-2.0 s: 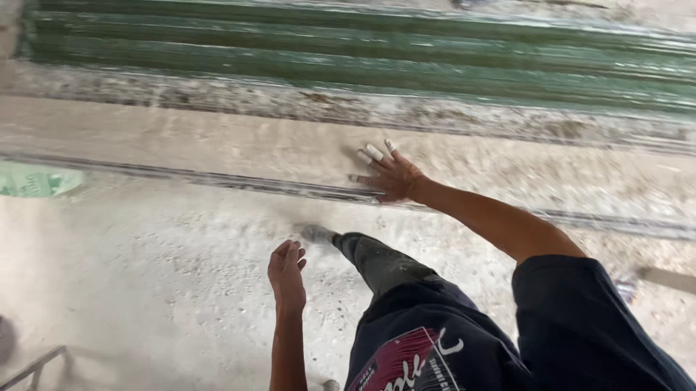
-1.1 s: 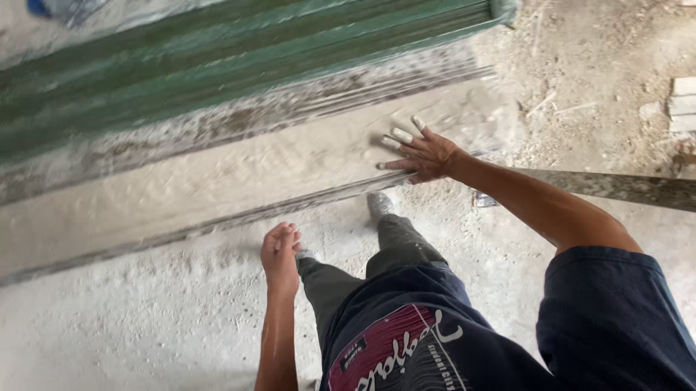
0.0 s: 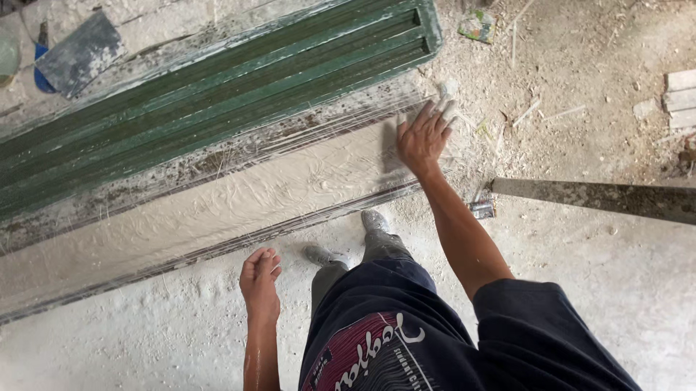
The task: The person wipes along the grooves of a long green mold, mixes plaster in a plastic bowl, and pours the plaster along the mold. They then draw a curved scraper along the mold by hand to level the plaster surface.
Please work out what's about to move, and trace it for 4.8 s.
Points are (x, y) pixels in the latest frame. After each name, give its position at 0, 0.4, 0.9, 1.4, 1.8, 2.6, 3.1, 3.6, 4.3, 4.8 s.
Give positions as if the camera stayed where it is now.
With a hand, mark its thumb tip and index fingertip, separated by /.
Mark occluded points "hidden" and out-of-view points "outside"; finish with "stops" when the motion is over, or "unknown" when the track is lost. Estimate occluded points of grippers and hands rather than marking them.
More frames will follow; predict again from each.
left hand: (267, 255)/(267, 250) (249, 271)/(251, 264) (147, 327)/(152, 317) (27, 362)/(41, 350) outside outside outside outside outside outside
right hand: (402, 119)/(433, 102) (413, 104)/(443, 98) (320, 138)/(356, 134) (185, 181)/(218, 178) (83, 219)/(118, 217) outside outside outside outside outside

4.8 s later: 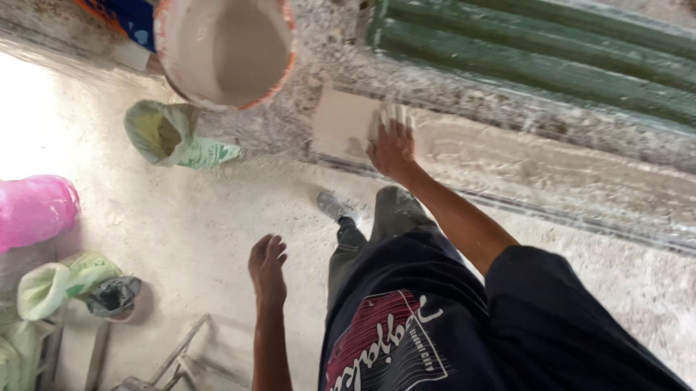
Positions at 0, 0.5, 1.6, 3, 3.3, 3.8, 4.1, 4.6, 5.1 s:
left hand: (276, 240)/(273, 235) (433, 239)/(428, 234) outside outside outside outside (665, 287)/(636, 276) (506, 218)/(491, 214) (394, 12)/(383, 13)
right hand: (369, 148)/(382, 119) (504, 187)/(524, 156) outside outside outside outside outside (537, 143)/(533, 132) (429, 128)/(434, 111)

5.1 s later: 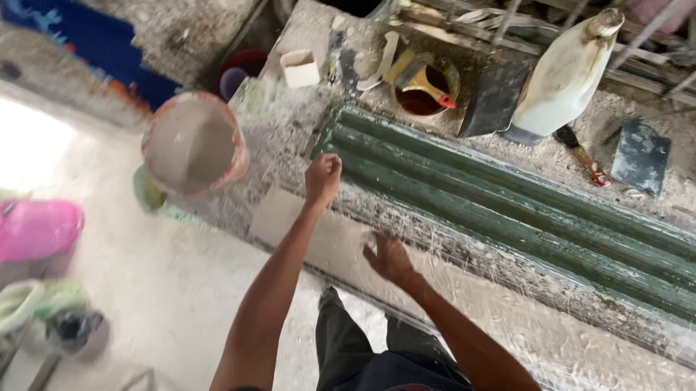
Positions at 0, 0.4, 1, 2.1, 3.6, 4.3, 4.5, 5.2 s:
narrow putty knife with a black and yellow handle: (335, 59) (325, 50) (327, 142) (267, 285) (334, 349) (377, 361) outside outside
left hand: (341, 155)/(336, 153) (347, 83)/(343, 66) (341, 172)/(345, 175) (268, 253)/(267, 237) (344, 274)/(343, 270) (340, 292)/(362, 287) (384, 318)/(409, 314) outside
right hand: (361, 245)/(371, 231) (355, 275)/(363, 267) (352, 215)/(382, 190) (292, 267)/(294, 262) (354, 321)/(351, 316) (391, 323)/(390, 328) (458, 357)/(456, 364) outside

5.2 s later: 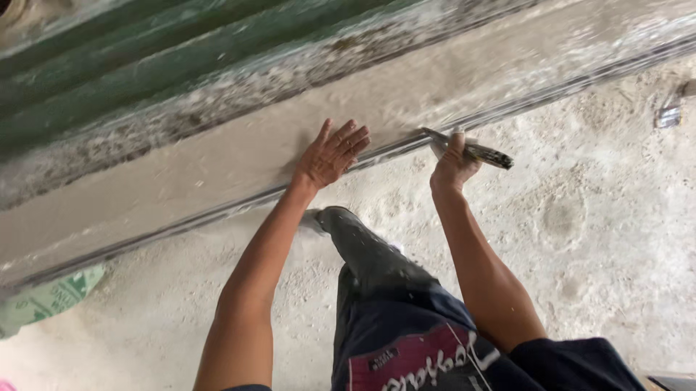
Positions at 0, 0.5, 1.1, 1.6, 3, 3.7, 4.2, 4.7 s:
narrow putty knife with a black and yellow handle: (468, 149) (628, 90) outside outside outside outside outside outside
left hand: (361, 160)/(377, 131) (518, 100)/(547, 67) (693, 39)/outside outside outside outside outside outside
right hand: (464, 115)/(469, 126) (640, 54)/(640, 66) outside outside outside outside outside outside

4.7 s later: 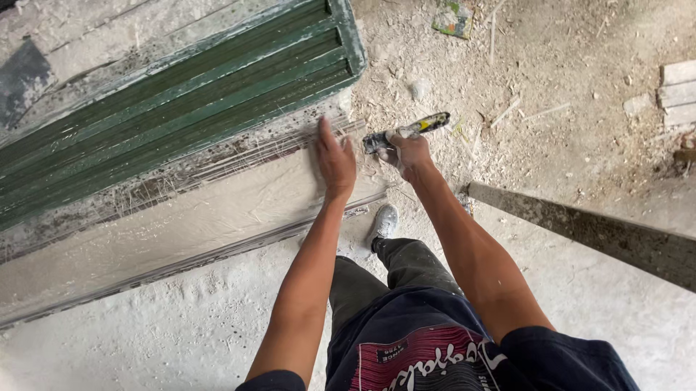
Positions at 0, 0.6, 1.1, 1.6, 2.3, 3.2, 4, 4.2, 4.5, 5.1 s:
narrow putty knife with a black and yellow handle: (407, 131) (445, 128) (362, 82) (303, 97) (321, 97) (121, 168) outside outside outside outside
left hand: (349, 133)/(318, 110) (380, 150)/(360, 124) (361, 145)/(344, 137) (396, 155)/(375, 129) (376, 172)/(362, 150) (212, 207)/(189, 183) (16, 268)/(1, 249) outside outside outside
right hand: (384, 127)/(381, 129) (422, 116)/(427, 121) (348, 99)/(354, 94) (297, 120)/(305, 107) (317, 121)/(323, 107) (116, 181)/(121, 168) outside outside outside outside

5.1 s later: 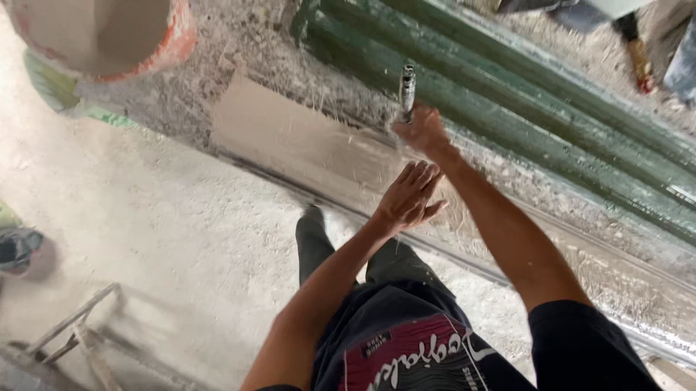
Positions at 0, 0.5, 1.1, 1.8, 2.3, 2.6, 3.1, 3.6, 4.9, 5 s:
narrow putty knife with a black and yellow handle: (406, 105) (257, 20) (312, 102) (387, 167) (382, 168) (322, 140) (256, 120) (272, 14) outside outside
left hand: (442, 202)/(436, 170) (329, 145)/(320, 112) (256, 148)/(242, 124) (247, 106)/(222, 82) (260, 119)/(234, 94) (286, 160)/(273, 137) (209, 117)/(213, 120) (172, 159)/(179, 162) outside outside
right hand: (389, 123)/(404, 112) (248, 45)/(267, 34) (318, 107)/(316, 111) (387, 167)/(378, 171) (381, 166)/(372, 173) (331, 133)/(322, 142) (261, 98)/(249, 106) (267, 6)/(282, 22) (344, 60)/(343, 54) (313, 14)/(315, 10)

